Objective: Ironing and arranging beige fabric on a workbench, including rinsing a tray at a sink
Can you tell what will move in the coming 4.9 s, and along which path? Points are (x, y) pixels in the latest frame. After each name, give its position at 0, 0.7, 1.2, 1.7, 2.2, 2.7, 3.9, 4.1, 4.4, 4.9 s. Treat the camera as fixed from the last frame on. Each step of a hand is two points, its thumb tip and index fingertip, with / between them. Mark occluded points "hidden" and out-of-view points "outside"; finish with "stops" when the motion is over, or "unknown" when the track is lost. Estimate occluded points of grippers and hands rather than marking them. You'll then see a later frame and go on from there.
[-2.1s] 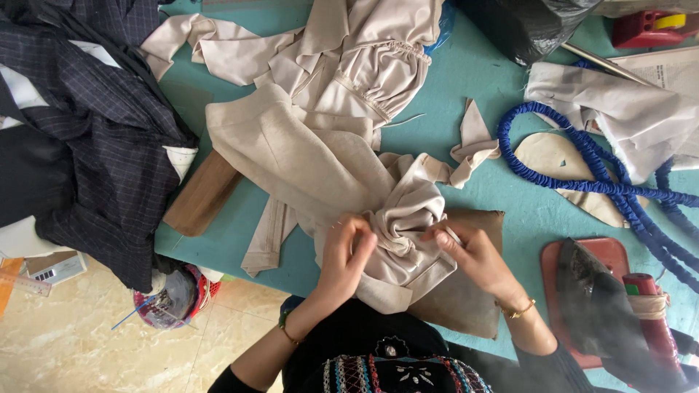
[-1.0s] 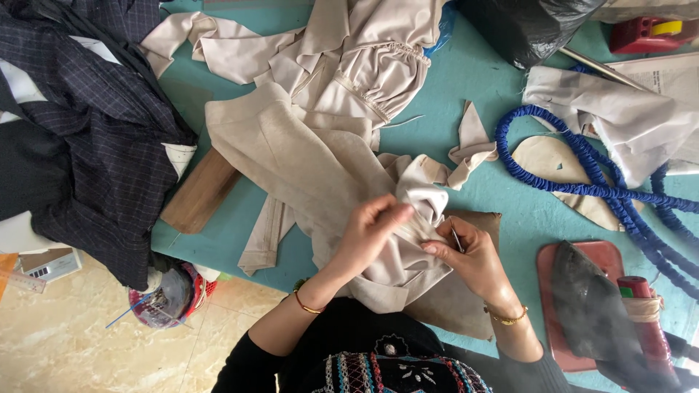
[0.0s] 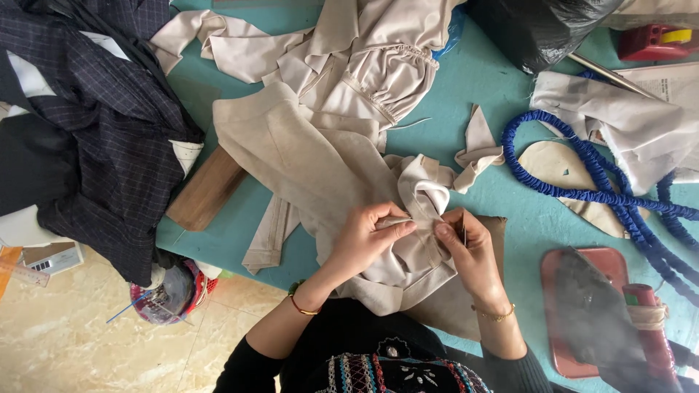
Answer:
metal thread snips: (463, 235) (455, 229) (451, 227) hidden hidden hidden (465, 246) (463, 235) (493, 215) (454, 233)
left hand: (418, 225)/(415, 226) (424, 236)/(420, 228) (432, 242)/(433, 234) (417, 217)/(414, 221) (423, 220)/(415, 226) (410, 209)/(407, 215) (408, 213)/(406, 213) (431, 241)/(431, 211) (420, 228)/(416, 211) (424, 233)/(422, 208)
right hand: (431, 225)/(432, 236) (426, 229)/(433, 222) (442, 209)/(447, 216) (438, 235)/(443, 206) (428, 238)/(440, 231) (430, 229)/(425, 230) (436, 239)/(448, 236) (448, 224)/(444, 218) (470, 202)/(470, 209) (421, 227)/(433, 206)

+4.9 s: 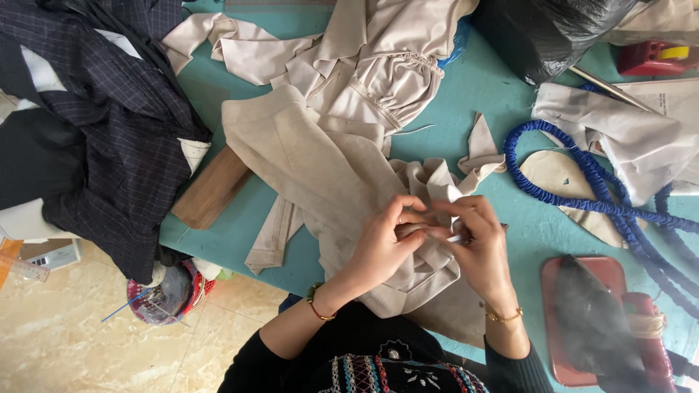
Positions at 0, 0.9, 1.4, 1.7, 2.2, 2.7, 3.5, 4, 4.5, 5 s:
beige fabric garment: (358, 196) (359, 198) (359, 198) (360, 198) (360, 197) (359, 198) (366, 200) (370, 197) (365, 196) (381, 208)
metal thread snips: (457, 236) (457, 227) (457, 223) (451, 226) (448, 223) (446, 220) (465, 279) (516, 309) (507, 270) (499, 236)
left hand: (427, 235)/(425, 210) (415, 231)/(416, 197) (415, 232)/(419, 201) (415, 233)/(417, 200) (414, 235)/(423, 201) (417, 227)/(421, 194) (419, 309)/(407, 315) (396, 263)/(395, 269) (386, 204)/(399, 211) (381, 188)/(388, 182)
right hand: (425, 229)/(437, 208) (429, 229)/(419, 217) (436, 223)/(433, 210) (432, 225)/(422, 205) (410, 223)/(413, 221) (433, 205)/(439, 202) (438, 286)/(436, 292) (484, 328)/(491, 331) (420, 281)/(431, 247) (458, 230)/(458, 224)

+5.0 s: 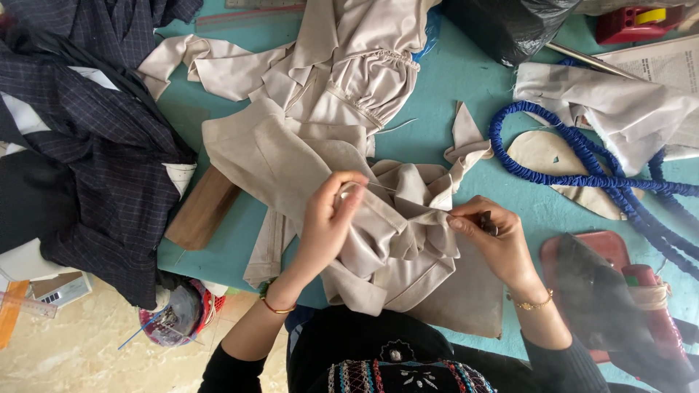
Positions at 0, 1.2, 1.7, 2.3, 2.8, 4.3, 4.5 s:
beige fabric garment: (366, 210) (352, 202) (350, 203) (351, 203) (348, 203) (359, 210) (356, 210)
metal thread snips: (487, 224) (492, 222) (473, 235) (464, 233) (457, 231) (525, 214) (511, 193)
left hand: (361, 190)/(368, 183) (436, 238)/(432, 210) (436, 233)/(440, 224) (442, 230)/(443, 232) (425, 220)/(425, 227) (358, 212)/(346, 209) (317, 194)/(312, 195)
right hand: (446, 222)/(446, 217) (472, 203)/(447, 202) (440, 222)/(448, 225) (454, 213)/(460, 225) (452, 232)/(447, 207) (494, 219)/(500, 226) (497, 196)/(487, 188)

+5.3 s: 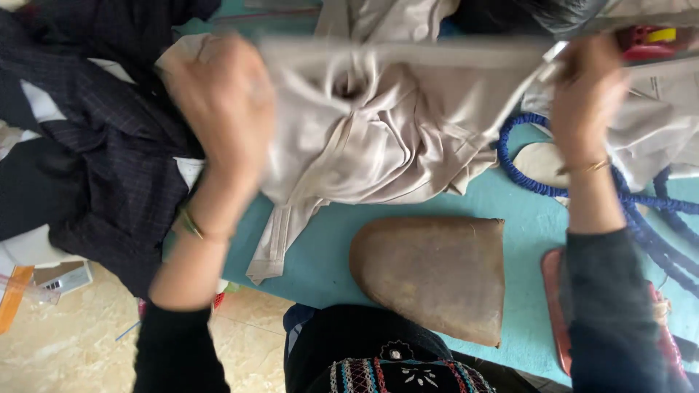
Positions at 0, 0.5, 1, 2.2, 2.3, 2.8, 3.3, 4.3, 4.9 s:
beige fabric garment: (371, 120) (366, 136) (365, 139) (367, 133) (365, 131) (359, 131) stops
metal thread snips: (555, 52) (493, 186) (393, 146) (530, 182) (542, 186) (544, 151) stops
steam iron with red handle: (659, 322) (659, 322) (659, 322) (659, 322) (659, 322) (659, 322) (623, 310) (688, 340) (639, 349)
left hand: (237, 73)/(250, 76) (356, 224)/(349, 222) (368, 231)/(363, 229) (345, 217)/(341, 217) (342, 217)/(340, 217) (377, 230)/(371, 218) (425, 284)/(428, 257) stops
right hand: (578, 77)/(566, 63) (478, 183)/(485, 183) (378, 147)/(389, 143) (518, 203)/(516, 203) (525, 187)/(552, 165) (607, 293)/(672, 273) (642, 312)/(652, 319) outside (668, 349)/(685, 365)

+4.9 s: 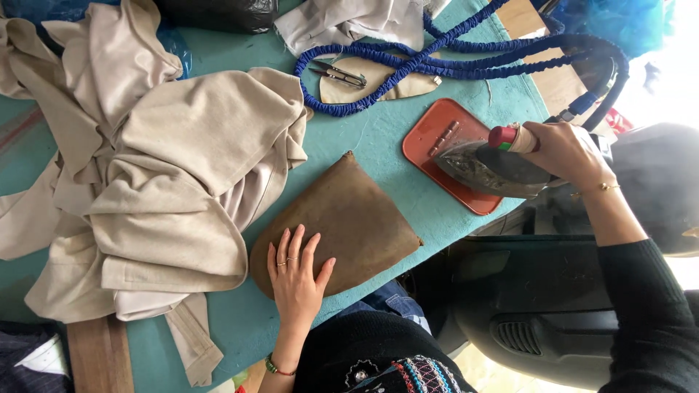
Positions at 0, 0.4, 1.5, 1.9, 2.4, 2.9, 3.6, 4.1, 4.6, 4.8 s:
steam iron with red handle: (502, 164) (517, 125) (518, 96) stops
red rectangular tray: (457, 155) (457, 155) (457, 155) (457, 155) (461, 154) (464, 154) (463, 152) (458, 148) (415, 140) (376, 149)
left hand: (333, 257)/(317, 236) (333, 257)/(317, 235) (346, 181)/(349, 170) (390, 143)/(394, 148) (393, 140)/(396, 141) (398, 141)/(403, 141) (400, 139)/(400, 137) (394, 141)/(394, 137) (343, 147)/(341, 142) (307, 163)/(307, 157)
right hand: (517, 147)/(533, 148) (537, 106)/(546, 101) (518, 200)/(515, 193) (516, 187)/(515, 185) (508, 181)/(511, 180) (505, 183)/(511, 179) (505, 181)/(510, 177) (507, 174)/(510, 169) (478, 151)/(480, 146) (446, 147)/(446, 141)

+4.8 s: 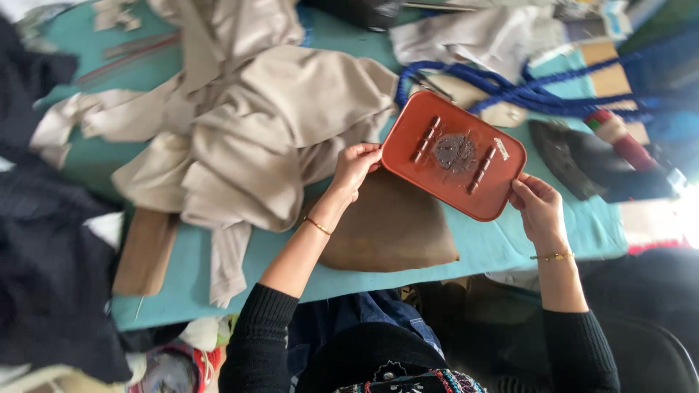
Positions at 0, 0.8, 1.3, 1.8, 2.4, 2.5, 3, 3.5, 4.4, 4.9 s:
red rectangular tray: (453, 155) (258, 258) outside outside outside outside outside outside outside outside
left hand: (382, 150)/(382, 146) (189, 316)/(197, 302) outside outside outside outside outside outside outside outside
right hand: (513, 180)/(514, 175) (336, 229)/(333, 223) (195, 324)/(188, 320) outside outside outside outside outside outside outside

